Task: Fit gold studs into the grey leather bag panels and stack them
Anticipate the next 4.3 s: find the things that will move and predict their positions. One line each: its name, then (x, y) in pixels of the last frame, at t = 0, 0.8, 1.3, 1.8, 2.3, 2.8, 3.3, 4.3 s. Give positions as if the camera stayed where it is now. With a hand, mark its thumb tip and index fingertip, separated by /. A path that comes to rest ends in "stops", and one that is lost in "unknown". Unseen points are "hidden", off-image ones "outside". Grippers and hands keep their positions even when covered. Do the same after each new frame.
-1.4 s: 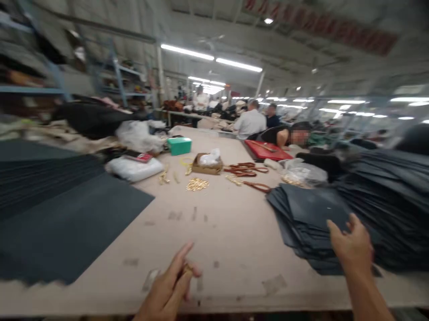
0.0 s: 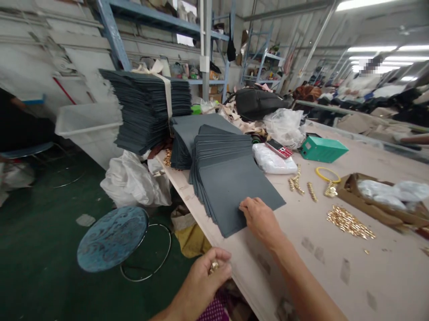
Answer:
grey leather panel: (238, 190) (273, 286) (297, 291) (345, 301) (351, 304) outside outside (344, 313)
small gold stud: (262, 276) (262, 278) hidden hidden hidden (298, 282) (300, 287) hidden
left hand: (230, 265)/(231, 259) (249, 285)/(250, 287) (273, 300)/(282, 283) (279, 287)/(300, 289) outside/(306, 297) outside/(306, 300) outside/(301, 310) outside/(300, 316)
right hand: (245, 208)/(242, 214) (266, 279)/(264, 285) (282, 279)/(289, 280) (388, 266)/(369, 256) (367, 253)/(365, 253) (413, 301)/(405, 284) (311, 294)/(302, 290) (305, 294)/(302, 303)

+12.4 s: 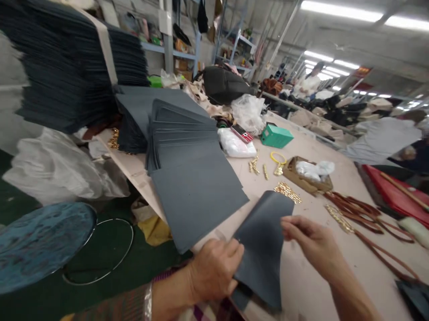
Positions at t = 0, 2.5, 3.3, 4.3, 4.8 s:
grey leather panel: (261, 245) outside outside outside outside
small gold stud: (239, 241) outside hidden outside hidden
right hand: (283, 222)/(280, 224) outside outside outside outside

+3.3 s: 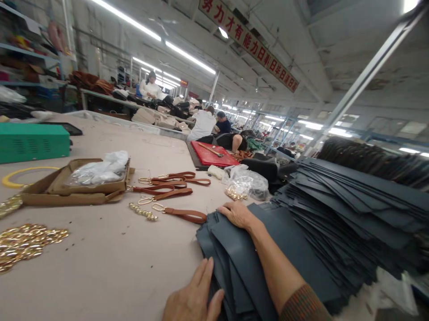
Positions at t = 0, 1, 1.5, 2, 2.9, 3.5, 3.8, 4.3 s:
grey leather panel: (251, 245) (249, 264) (247, 273) (263, 255) (274, 263) (257, 246) (238, 237) (238, 237)
small stack of grey leather panels: (235, 267) (241, 282) (242, 298) (243, 289) (251, 282) (243, 256) (232, 243) (232, 243)
left hand: (211, 292)/(212, 263) (219, 303)/(223, 276) (217, 298)/(221, 282) (215, 307)/(225, 277) (211, 300)/(220, 281) (214, 312)/(219, 283) unknown
right hand: (219, 208)/(221, 214) (274, 224)/(279, 227) (248, 263)/(249, 229) (231, 257)/(232, 239) (216, 211)/(219, 216) (205, 215)/(207, 209) (199, 210)/(197, 205) (19, 266)/(6, 254)

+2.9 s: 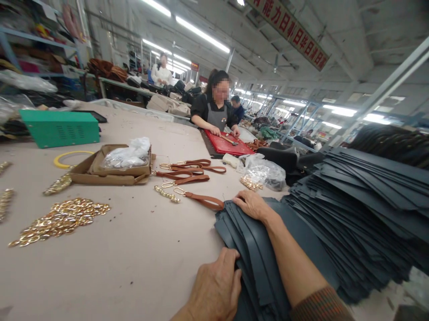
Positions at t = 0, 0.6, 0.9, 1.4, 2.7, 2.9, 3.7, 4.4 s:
grey leather panel: (292, 250) (275, 233) (256, 223) stops
small stack of grey leather panels: (265, 263) (256, 241) (246, 236) stops
left hand: (232, 274)/(240, 259) (233, 284)/(237, 261) unknown
right hand: (234, 197)/(236, 202) (224, 200)/(224, 195) (217, 195)/(215, 191) (83, 230)/(72, 220) unknown

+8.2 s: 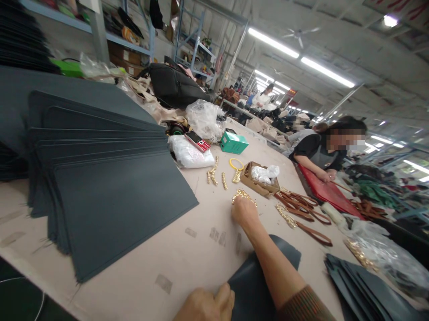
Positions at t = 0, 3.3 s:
grey leather panel: (258, 281) outside
right hand: (239, 206)/(236, 206) outside

